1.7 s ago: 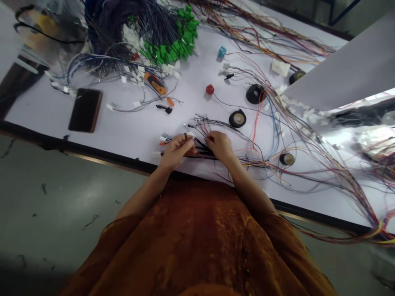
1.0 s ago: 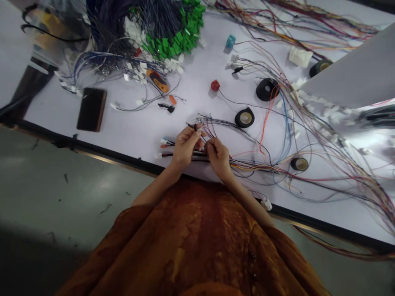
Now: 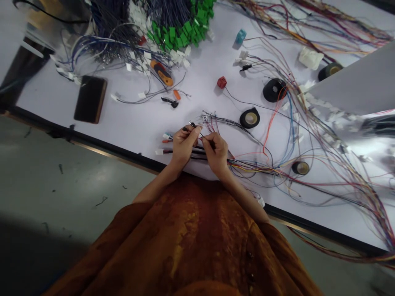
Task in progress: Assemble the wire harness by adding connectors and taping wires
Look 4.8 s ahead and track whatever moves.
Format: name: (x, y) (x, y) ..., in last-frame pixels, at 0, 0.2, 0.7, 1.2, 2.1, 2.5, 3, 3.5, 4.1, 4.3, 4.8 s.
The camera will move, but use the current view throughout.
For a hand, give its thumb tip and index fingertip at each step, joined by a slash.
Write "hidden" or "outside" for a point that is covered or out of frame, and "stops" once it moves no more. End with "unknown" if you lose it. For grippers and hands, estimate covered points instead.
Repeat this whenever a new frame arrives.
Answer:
black tape roll: (250, 118) (250, 118) (250, 118) (250, 118) (250, 118) (250, 118) (250, 118) (224, 135) (202, 169) (199, 170) (215, 157)
multicolored wire harness: (207, 152) (207, 152) (202, 151) (200, 152) (202, 153) (202, 153) (213, 154) (215, 154) (219, 153) (217, 153) (222, 158)
left hand: (198, 127)/(193, 136) (195, 122)/(193, 132) (190, 130)/(187, 134) (187, 131)/(182, 138) (196, 141)/(196, 141) (195, 139)/(199, 139) (197, 139)/(194, 143) (205, 134)/(199, 136) (211, 129)/(202, 132) (209, 127)/(201, 131) (207, 131)/(200, 134)
right hand: (205, 140)/(205, 146) (204, 140)/(205, 147) (204, 142)/(205, 147) (203, 145)/(203, 151) (206, 144)/(207, 151) (206, 145)/(207, 152) (236, 127)/(233, 130) (227, 130)/(226, 124) (207, 165)/(203, 162) (200, 169)/(200, 167) (216, 160)/(216, 142)

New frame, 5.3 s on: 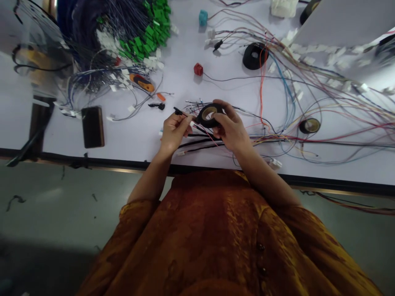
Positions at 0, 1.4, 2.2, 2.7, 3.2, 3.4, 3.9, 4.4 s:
black tape roll: (210, 115) (223, 123) (219, 122) (214, 128) (233, 128) (236, 128) (222, 116) (235, 129)
multicolored wire harness: (209, 137) (211, 134) (221, 136) (223, 133) (217, 135) (220, 135) (228, 136) (219, 136)
left hand: (194, 115)/(192, 121) (198, 121)/(196, 119) (218, 139)/(218, 142) (216, 118)/(212, 125) (201, 124)/(202, 129) (215, 126)/(214, 123) (230, 123)/(226, 130) (209, 125)/(207, 131)
right hand: (212, 114)/(214, 104) (222, 121)/(224, 114) (224, 118)/(222, 120) (220, 146)/(215, 138) (232, 128)/(234, 118) (235, 129)/(238, 119) (220, 147)/(219, 141) (233, 134)/(238, 120)

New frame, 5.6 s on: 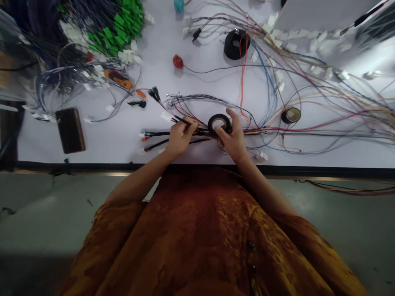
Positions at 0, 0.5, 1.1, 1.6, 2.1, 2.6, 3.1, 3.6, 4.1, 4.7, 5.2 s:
black tape roll: (219, 126) (216, 140) (195, 125) (208, 124) (211, 135) (218, 88) (230, 79) stops
multicolored wire harness: (205, 133) (204, 133) (216, 135) (201, 136) (204, 135) (202, 138) (198, 136) (196, 137) (199, 139) (189, 147) (185, 139)
large white multi-pin connector: (262, 156) (262, 156) (262, 156) (262, 156) (262, 156) (262, 156) hidden hidden hidden hidden (120, 119)
left hand: (199, 124)/(199, 129) (205, 124)/(202, 128) (210, 134)/(211, 135) (196, 133)/(197, 138) (201, 133)/(201, 135) (197, 133)/(199, 135) (190, 129)/(191, 133) (185, 127)/(184, 133) (184, 129)/(184, 131) unknown
right hand: (215, 125)/(221, 111) (213, 144)/(217, 124) (208, 147)/(204, 139) (208, 134)/(205, 129) (208, 138)/(204, 132) (204, 97)/(205, 99) (198, 137)/(200, 138) (197, 136)/(197, 137) (244, 164)/(239, 159) (191, 132)/(183, 117) (197, 110)/(195, 116)

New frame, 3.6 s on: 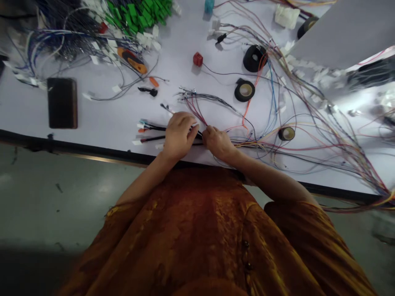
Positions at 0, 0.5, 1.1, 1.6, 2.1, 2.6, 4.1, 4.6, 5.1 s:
multicolored wire harness: (202, 137) (205, 139) (208, 146) (201, 138) (198, 134) (198, 134) (206, 137) (204, 132) (205, 134)
large white multi-pin connector: hidden hidden hidden (139, 104) (149, 112) (149, 118) stops
right hand: (204, 136)/(203, 138) (245, 171)/(240, 165) (215, 132)/(208, 116) (216, 112)/(211, 117) (223, 159)/(223, 159) (230, 137)/(224, 135) (212, 88)/(210, 77) (207, 124)/(206, 124) (208, 124)/(207, 122)

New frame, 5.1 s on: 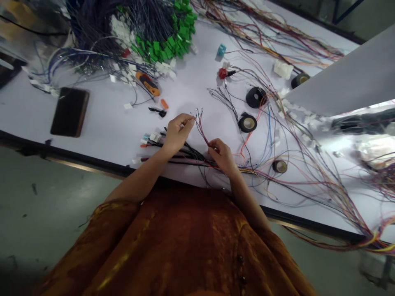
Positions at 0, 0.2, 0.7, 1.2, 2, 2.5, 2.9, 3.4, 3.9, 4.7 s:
multicolored wire harness: (206, 160) (205, 159) (205, 160) (207, 159) (200, 158) (200, 157) (200, 154) (200, 154) (200, 157) (206, 159)
small white connector: hidden hidden hidden hidden (179, 124) (179, 129) (180, 130) (182, 131) (184, 132) (183, 134)
left hand: (193, 121)/(195, 122) (197, 125)/(198, 126) (197, 124)/(196, 128) (192, 126)/(184, 133) (181, 120)/(181, 125) (180, 123)/(178, 128) (180, 126)/(181, 128) (182, 126)/(183, 130) (184, 129)/(184, 131) (184, 132)/(179, 134)
right hand: (210, 150)/(209, 147) (209, 149)/(209, 147) (207, 148)/(205, 145) (212, 142)/(211, 146) (190, 129)/(190, 133) (189, 130)/(190, 135) (188, 132)/(188, 137) (190, 134)/(191, 138) (189, 135)/(189, 140) (206, 132)/(206, 133)

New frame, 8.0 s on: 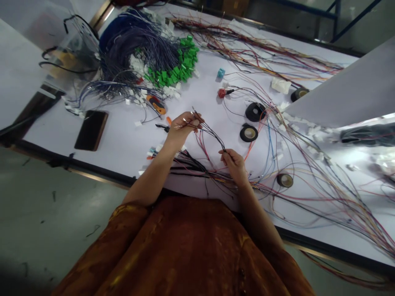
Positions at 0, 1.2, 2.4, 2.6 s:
multicolored wire harness: (209, 172) (210, 174) (202, 170) (201, 170)
small white connector: hidden (184, 137) (179, 146) (178, 148)
left hand: (201, 122)/(196, 122) (196, 138)/(190, 140) (177, 157)/(176, 155) (179, 149)/(177, 149)
right hand: (224, 153)/(219, 153) (239, 145)/(239, 148) (188, 144)/(187, 146) (188, 143)/(186, 145)

